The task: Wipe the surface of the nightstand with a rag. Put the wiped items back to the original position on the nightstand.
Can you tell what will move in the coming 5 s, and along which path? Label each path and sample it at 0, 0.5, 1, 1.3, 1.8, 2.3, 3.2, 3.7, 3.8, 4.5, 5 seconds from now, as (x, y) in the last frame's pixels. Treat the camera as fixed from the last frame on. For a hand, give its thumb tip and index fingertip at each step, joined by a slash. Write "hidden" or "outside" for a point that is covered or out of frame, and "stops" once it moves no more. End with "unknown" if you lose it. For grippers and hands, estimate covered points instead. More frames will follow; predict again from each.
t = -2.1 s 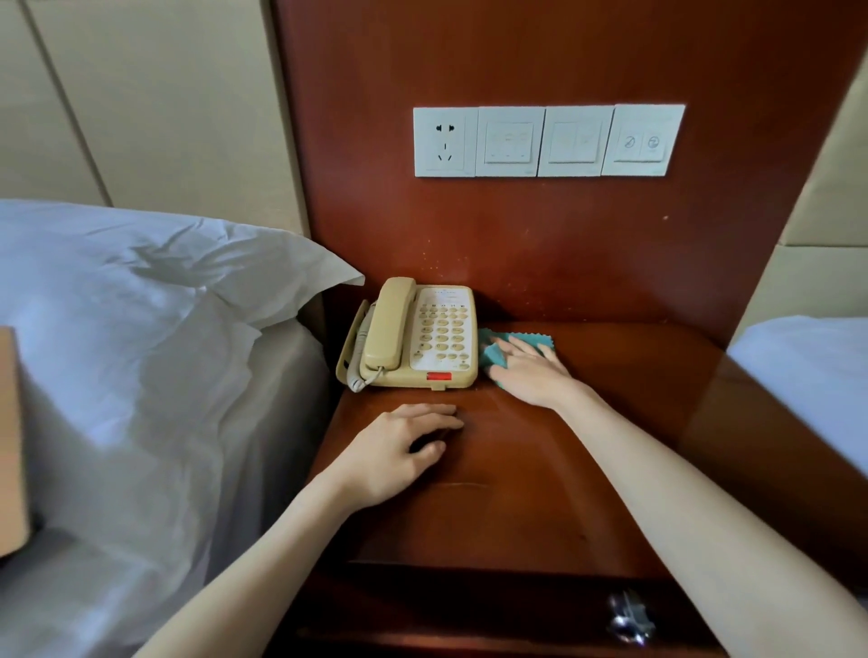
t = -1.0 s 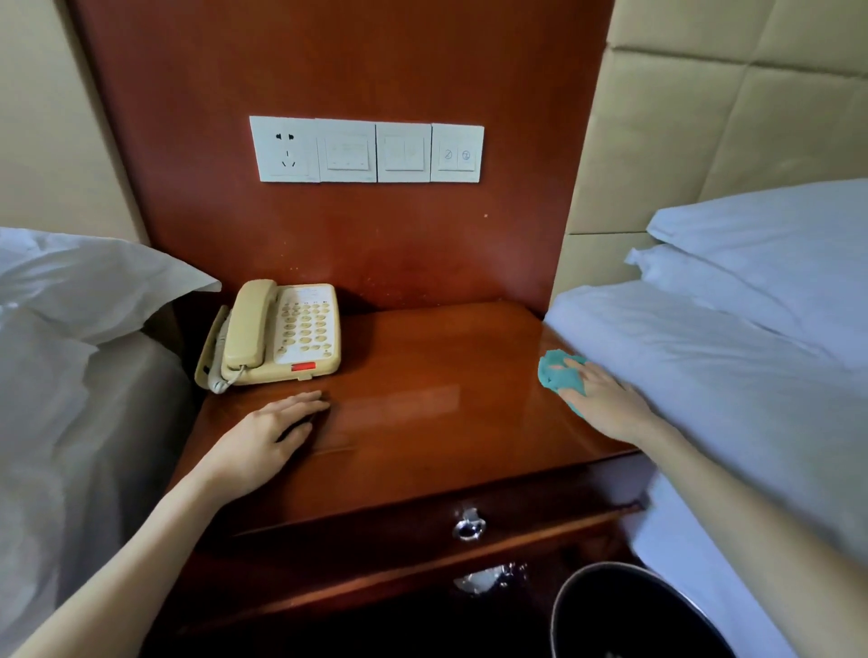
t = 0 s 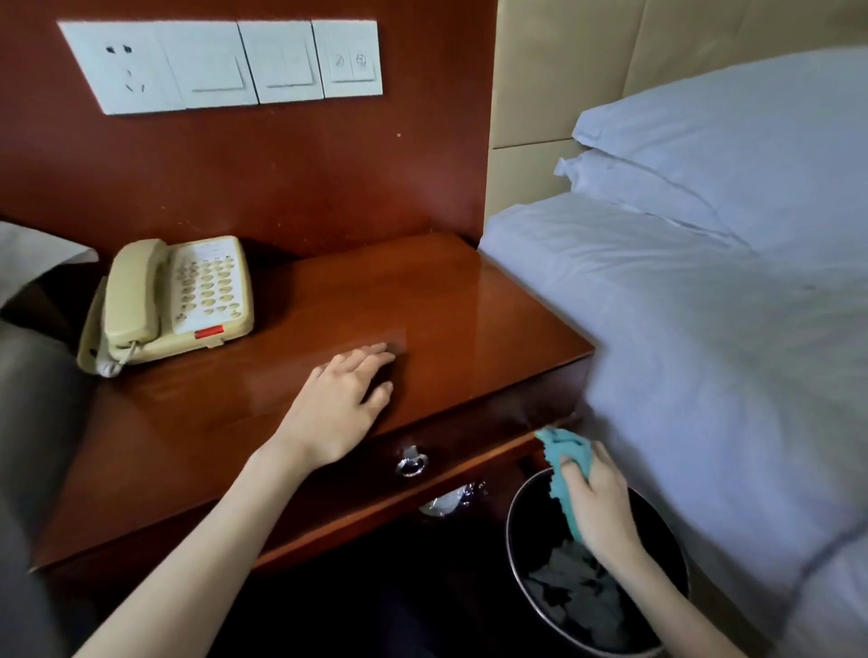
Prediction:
teal cleaning rag: (568, 468) (520, 515) (513, 531) stops
gray and orange mat with bow print: outside outside outside outside outside outside outside (192, 226) (235, 244) (416, 303) (421, 276)
left hand: (389, 380)/(394, 350) (385, 381)/(393, 352) (373, 385)/(386, 366) (333, 350)/(355, 344) outside/(7, 347) outside outside (23, 237)/(42, 126) (130, 241)/(145, 159) (371, 320)/(340, 288) (390, 297)/(389, 283)
right hand: (565, 459)/(551, 445) (473, 534)/(485, 496) (482, 488)/(481, 496) (430, 390)/(420, 402) (149, 324)/(144, 336) outside outside (218, 247)/(238, 204) (267, 243)/(293, 210) (454, 275)/(463, 271) (454, 280)/(459, 264)

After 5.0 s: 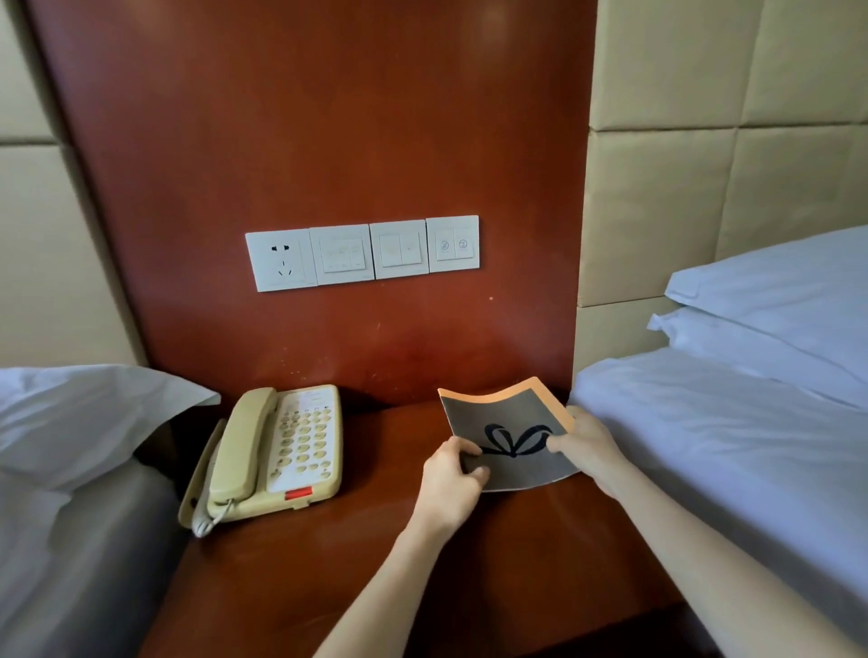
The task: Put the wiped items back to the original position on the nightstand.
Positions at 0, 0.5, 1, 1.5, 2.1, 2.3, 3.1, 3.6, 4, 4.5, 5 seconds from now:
gray and orange mat with bow print: (511, 438) (514, 422) (511, 421) (510, 421) (527, 416) stops
blue acrylic sign stand: outside outside outside outside outside outside outside outside outside outside (85, 509)
left hand: (481, 466)/(481, 451) (496, 467)/(490, 438) (483, 451)/(474, 428) (483, 458)/(477, 432) (461, 448)/(473, 440) (416, 434)/(432, 428) outside/(28, 530) outside outside outside outside
right hand: (550, 448)/(553, 429) (565, 427)/(553, 395) (556, 414)/(557, 402) (561, 429)/(558, 408) (570, 434)/(557, 427) (545, 426)/(532, 421) (199, 481)/(188, 484) outside outside outside (152, 455)/(137, 377)

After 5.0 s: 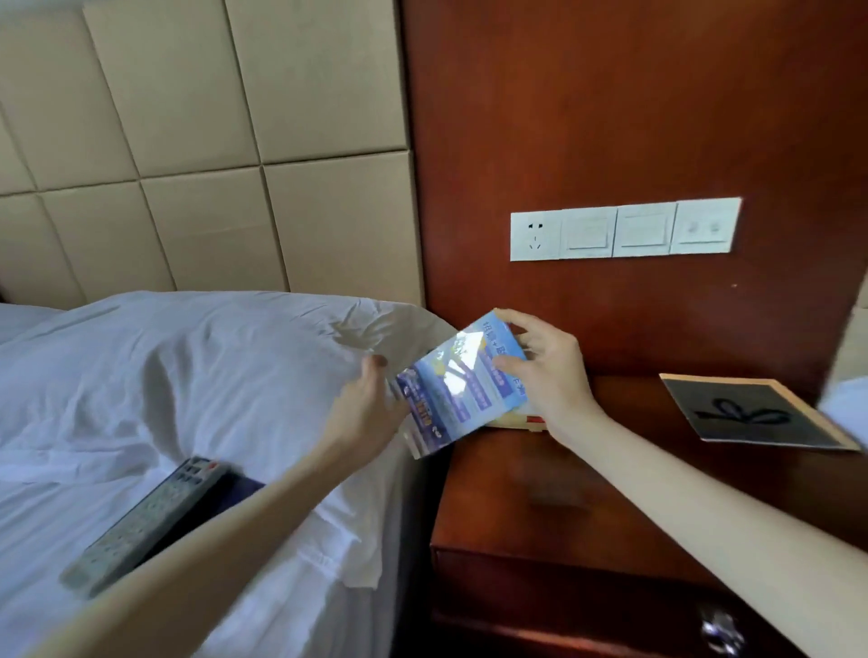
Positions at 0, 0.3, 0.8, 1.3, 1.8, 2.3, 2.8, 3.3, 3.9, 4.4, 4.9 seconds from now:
blue acrylic sign stand: (458, 384) (553, 396) (651, 423) (644, 400) (652, 374) (642, 353) (639, 347) stops
left hand: (399, 395)/(387, 364) (507, 427)/(509, 408) (613, 466)/(601, 467) (611, 431)/(605, 423) (626, 403)/(616, 395) (615, 382)/(610, 379) (610, 375)/(603, 373) (605, 386)/(601, 380) (604, 427)/(608, 439) (518, 373)/(528, 384) (294, 384)/(305, 398)
right hand: (497, 361)/(495, 312) (576, 359)/(571, 300) (661, 376)/(642, 346) (675, 413)/(695, 371) (667, 407)/(691, 404) (656, 384)/(692, 395) (655, 376)/(690, 391) (664, 391)/(688, 397) (685, 425)/(701, 400) (619, 370)/(610, 375) (398, 384)/(389, 392)

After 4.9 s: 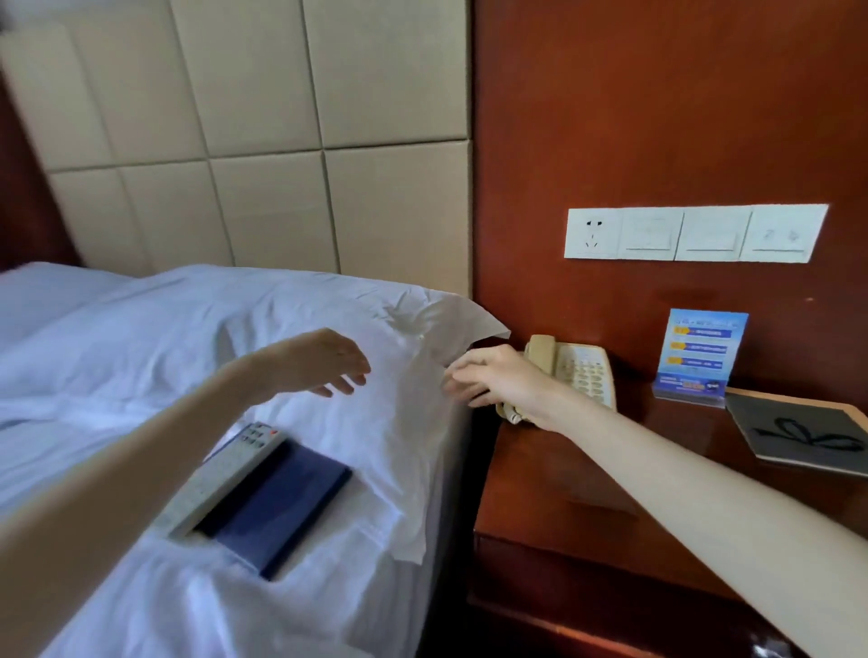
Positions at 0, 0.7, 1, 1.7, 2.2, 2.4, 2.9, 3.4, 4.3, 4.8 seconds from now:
light gray remote control: (221, 478) (212, 477) (259, 452) (487, 414) (618, 440) (656, 463) (664, 462) (660, 462) (634, 408) (633, 407)
left hand: (355, 363)/(364, 377) (239, 478)/(221, 456) (288, 452)/(278, 417) (469, 460)/(470, 390) (618, 487)/(604, 417) (638, 513)/(643, 444) (667, 511)/(654, 447) (654, 494)/(634, 448) (626, 478)/(620, 454) (603, 463)/(605, 448)
right hand: (454, 372)/(444, 378) (302, 449)/(294, 448) (321, 418)/(324, 421) (510, 380)/(506, 389) (637, 398)/(646, 405) (666, 419)/(678, 428) (665, 458)/(680, 431) (658, 480)/(655, 444) (649, 440)/(639, 396) (682, 453)/(669, 427)

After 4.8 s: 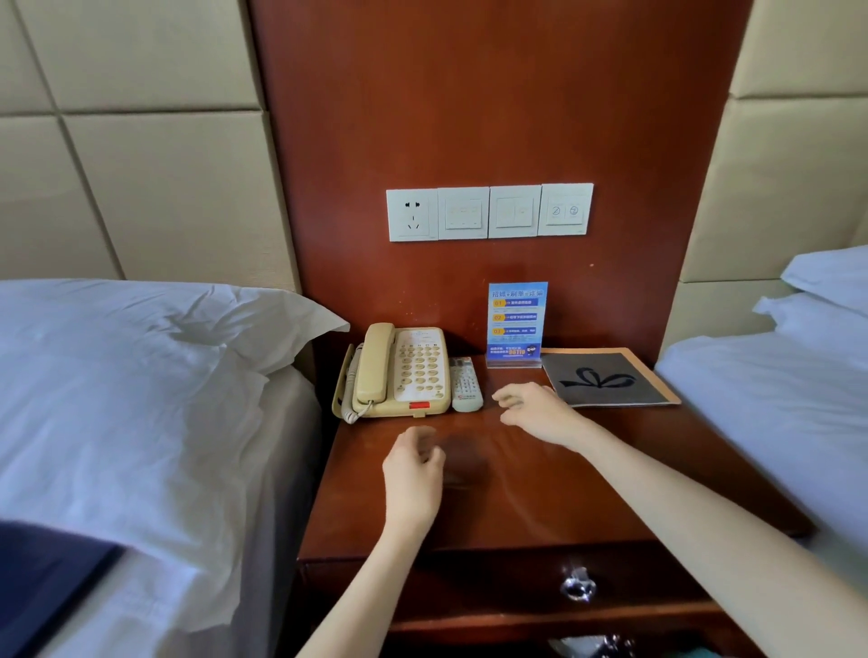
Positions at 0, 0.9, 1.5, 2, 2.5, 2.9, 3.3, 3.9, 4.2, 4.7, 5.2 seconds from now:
navy blue folder: (47, 586) (47, 586) outside outside (140, 430) (364, 334) (487, 311) (595, 380) (600, 370) (588, 374) (582, 376)
left hand: (432, 445)/(435, 429) (97, 444)/(112, 450) outside outside (29, 346)/(14, 360) (312, 351)/(322, 334) (454, 374)/(464, 374) (551, 418)/(560, 402) (563, 402)/(561, 388) (563, 399)/(561, 388) (557, 400)/(557, 383)
right hand: (502, 418)/(492, 395) (237, 462)/(225, 456) (73, 548)/(56, 544) outside (229, 494)/(190, 419) (391, 397)/(380, 356) (492, 356)/(490, 345) (631, 409)/(630, 394) (633, 386)/(626, 368) (616, 382)/(622, 365) (617, 385)/(612, 372)

